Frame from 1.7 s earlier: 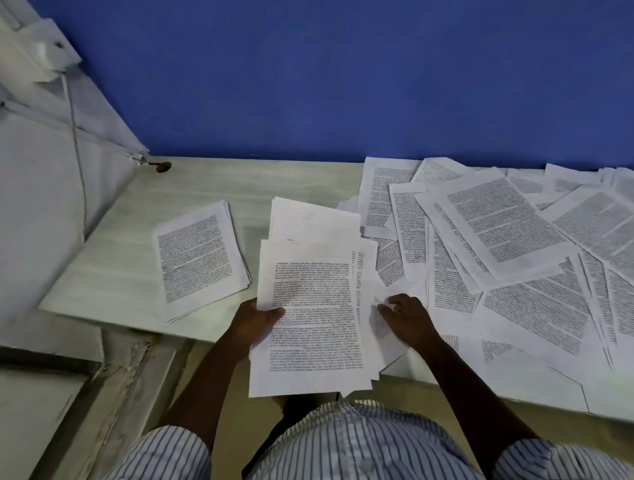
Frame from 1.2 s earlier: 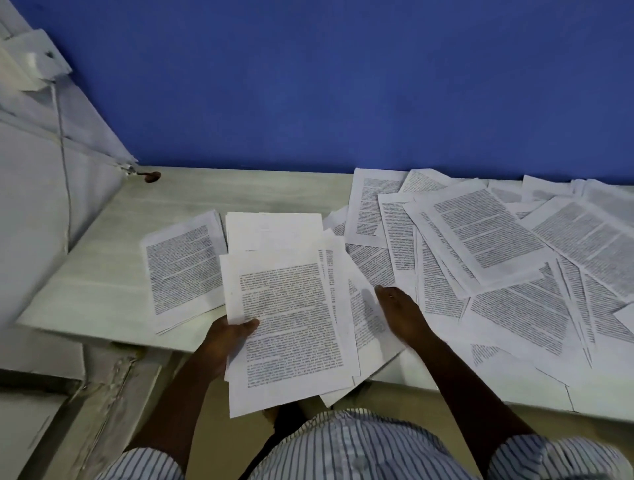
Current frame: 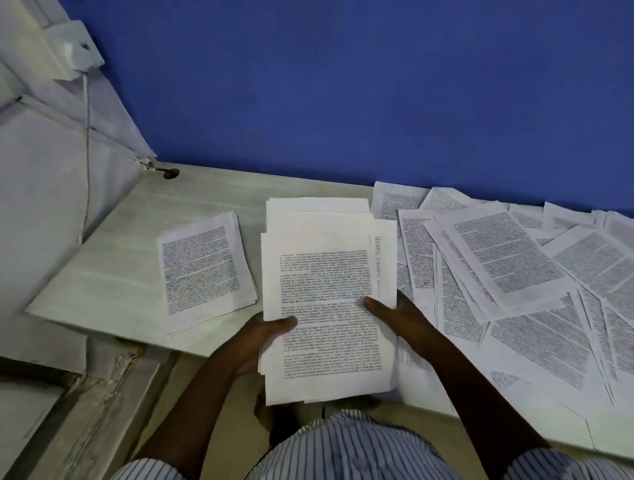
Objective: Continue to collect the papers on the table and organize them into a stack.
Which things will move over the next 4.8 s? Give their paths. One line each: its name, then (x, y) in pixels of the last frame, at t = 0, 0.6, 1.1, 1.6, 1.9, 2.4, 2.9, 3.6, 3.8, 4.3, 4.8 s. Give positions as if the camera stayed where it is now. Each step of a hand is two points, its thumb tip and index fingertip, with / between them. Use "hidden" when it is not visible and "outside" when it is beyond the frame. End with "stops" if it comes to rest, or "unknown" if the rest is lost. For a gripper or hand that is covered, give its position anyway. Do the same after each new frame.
bundle of printed white papers: (328, 305) (330, 340) (332, 341) (313, 226) (309, 217) (326, 211) (330, 201) (349, 246) (343, 253) (372, 219) (327, 279)
left hand: (296, 321)/(303, 309) (299, 334)/(309, 337) (309, 353)/(319, 352) (301, 279)/(298, 260) (299, 246)/(289, 232) (315, 243)/(296, 218) (333, 233)/(324, 218) (241, 155)/(236, 158) (324, 190)/(313, 187) (318, 196)/(336, 212) (301, 292)/(300, 269)
right hand: (364, 303)/(365, 290) (356, 342)/(357, 338) (364, 346)/(358, 347) (383, 273)/(375, 258) (389, 249)/(384, 237) (384, 260)/(377, 244) (393, 232)/(381, 226) (409, 269)/(403, 257) (400, 267)/(388, 254) (415, 255)/(415, 239) (393, 306)/(379, 289)

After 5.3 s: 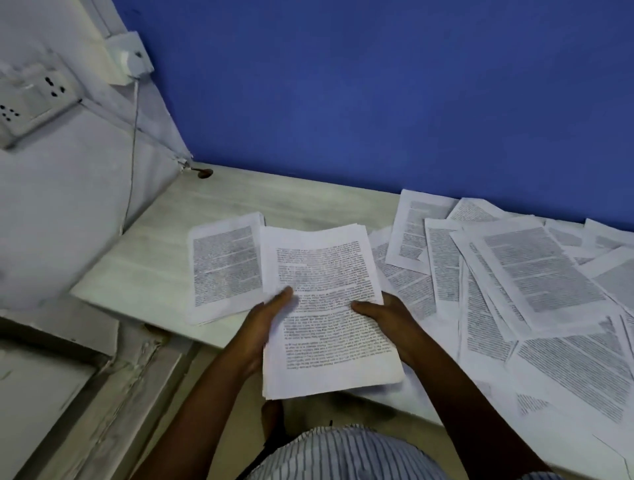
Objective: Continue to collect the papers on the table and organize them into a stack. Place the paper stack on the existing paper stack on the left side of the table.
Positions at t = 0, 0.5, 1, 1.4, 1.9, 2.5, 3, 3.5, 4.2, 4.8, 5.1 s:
bundle of printed white papers: (327, 309) (269, 290) (223, 258) stops
bundle of printed white papers: (474, 282) (474, 282) (474, 282) (474, 282) (474, 282) (474, 282) (454, 279) (452, 281) (445, 276) stops
left hand: (296, 294)/(306, 295) (239, 290)/(242, 285) (189, 280)/(191, 275) (193, 284)/(190, 274) (312, 291)/(310, 282) (356, 290)/(353, 292) (384, 259)/(381, 270) (393, 263)/(393, 259) (424, 232)/(418, 236) (409, 249)/(410, 240) (410, 249)/(416, 239)
right hand: (351, 306)/(348, 294) (289, 301)/(286, 288) (244, 261)/(247, 258) (284, 294)/(292, 285) (359, 330)/(387, 316) (384, 306)/(407, 294) (396, 290)/(412, 285) (423, 288)/(449, 274) (430, 265)/(450, 263) (465, 277)/(490, 274) (466, 258)/(490, 259)

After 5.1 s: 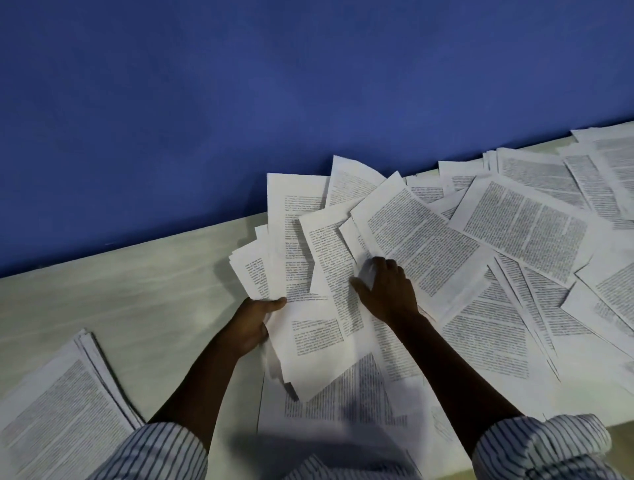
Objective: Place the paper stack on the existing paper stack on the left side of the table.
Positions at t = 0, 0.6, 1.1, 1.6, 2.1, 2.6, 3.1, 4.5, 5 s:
bundle of printed white papers: (347, 272) (347, 272) (341, 287) (339, 287) (351, 286) (348, 286) (345, 300) (307, 317) (291, 325)
left hand: (287, 302)/(290, 283) (308, 299)/(310, 286) (303, 291)/(303, 299) (295, 287)/(307, 300) (312, 315)/(310, 305) (313, 321)/(311, 311) (307, 314)/(303, 305) (263, 354)/(266, 334) (266, 361)/(261, 337)
right hand: (349, 280)/(373, 264) (317, 283)/(345, 269) (321, 339)/(312, 323) (331, 315)/(321, 294) (353, 339)/(381, 306) (375, 317)/(369, 303) (370, 281)/(368, 282) (350, 315)/(370, 319) (333, 354)/(345, 350)

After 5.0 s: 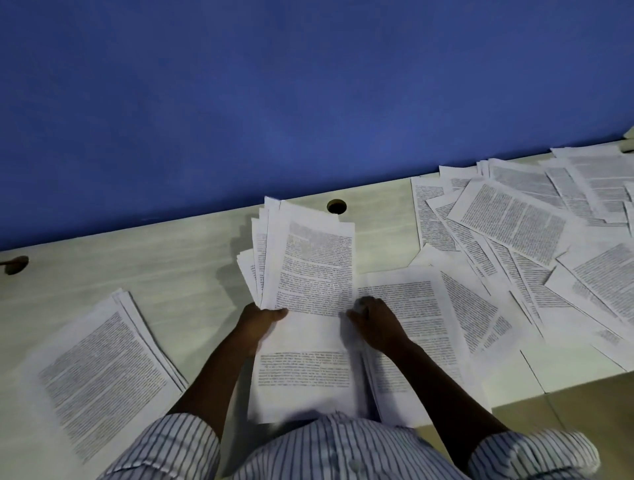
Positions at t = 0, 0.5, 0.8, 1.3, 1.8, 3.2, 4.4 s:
bundle of printed white papers: (307, 297) (247, 272) (220, 209) (169, 203) (159, 230) (242, 335) (224, 232)
left hand: (290, 314)/(284, 297) (222, 298)/(219, 280) (214, 272)/(209, 247) (120, 231)/(134, 207) (142, 283)/(133, 256) (201, 368)/(217, 345) (63, 115)/(73, 158)
right hand: (348, 313)/(357, 313) (322, 306)/(334, 308) (308, 329)/(306, 317) (272, 250)/(273, 234) (228, 277)/(240, 253) (275, 327)/(267, 310) (277, 269)/(272, 256)

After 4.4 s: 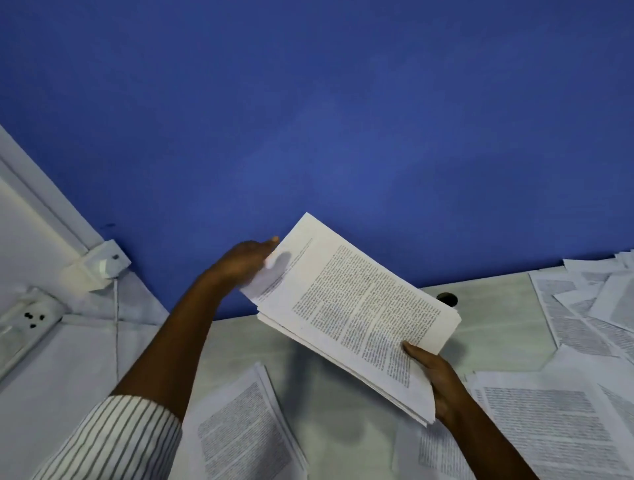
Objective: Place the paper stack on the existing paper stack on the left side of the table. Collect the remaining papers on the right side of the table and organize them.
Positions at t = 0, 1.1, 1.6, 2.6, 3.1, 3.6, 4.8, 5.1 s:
bundle of printed white papers: (359, 312) (396, 312) (368, 320) (273, 353) (245, 412) (237, 437) stops
loose bunch of printed white sheets: (545, 426) (545, 426) (545, 426) (545, 426) (545, 426) (545, 426) (538, 454) (519, 439)
left hand: (276, 235)/(271, 259) (311, 276)/(316, 290) (358, 327)/(347, 314) (230, 349)/(231, 337) (210, 452)/(212, 440) (185, 477)/(175, 469) (436, 475)/(390, 407) (424, 450)/(397, 400)
right hand: (400, 349)/(393, 338) (438, 341)/(429, 332) (425, 346)/(420, 334) (283, 369)/(286, 357) (258, 403)/(258, 397) (279, 435)/(284, 418) (561, 473)/outside (537, 468)/(602, 462)

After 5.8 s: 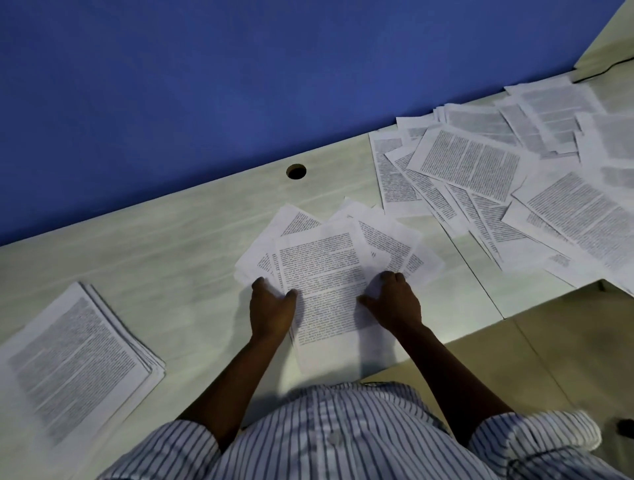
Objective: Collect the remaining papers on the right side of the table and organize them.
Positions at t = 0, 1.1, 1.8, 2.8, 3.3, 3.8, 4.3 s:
loose bunch of printed white sheets: (329, 282) (326, 270) (323, 273) (323, 271) (326, 273) (329, 277) (327, 293)
left hand: (294, 292)/(265, 283) (310, 300)/(284, 263) (304, 295)/(274, 256) (298, 295)/(276, 253) (300, 302)/(281, 262) (301, 307)/(284, 266) (298, 325)/(283, 281)
right hand: (358, 298)/(381, 279) (359, 282)/(370, 263) (334, 289)/(356, 278) (339, 269)/(367, 272) (350, 277)/(362, 267) (346, 274)/(381, 268) (341, 301)/(380, 296)

